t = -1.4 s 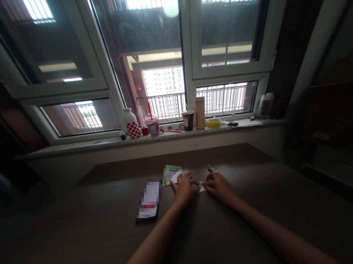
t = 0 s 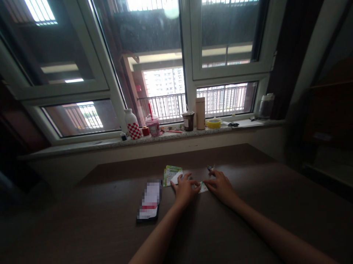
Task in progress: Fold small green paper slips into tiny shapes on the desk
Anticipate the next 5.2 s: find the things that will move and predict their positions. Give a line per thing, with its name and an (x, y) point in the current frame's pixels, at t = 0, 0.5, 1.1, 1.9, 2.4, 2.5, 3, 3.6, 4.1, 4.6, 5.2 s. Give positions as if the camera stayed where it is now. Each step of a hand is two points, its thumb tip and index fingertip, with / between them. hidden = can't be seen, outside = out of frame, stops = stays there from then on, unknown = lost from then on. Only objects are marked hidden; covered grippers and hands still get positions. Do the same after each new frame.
right hand: (207, 184)/(203, 182) (207, 183)/(203, 181) (206, 184)/(202, 182) (206, 184)/(202, 183) (206, 184)/(202, 181) (206, 183)/(202, 180) (206, 184)/(202, 182) (206, 184)/(205, 184) (205, 185)/(205, 185) (204, 191)/(205, 185) (204, 186)/(205, 185)

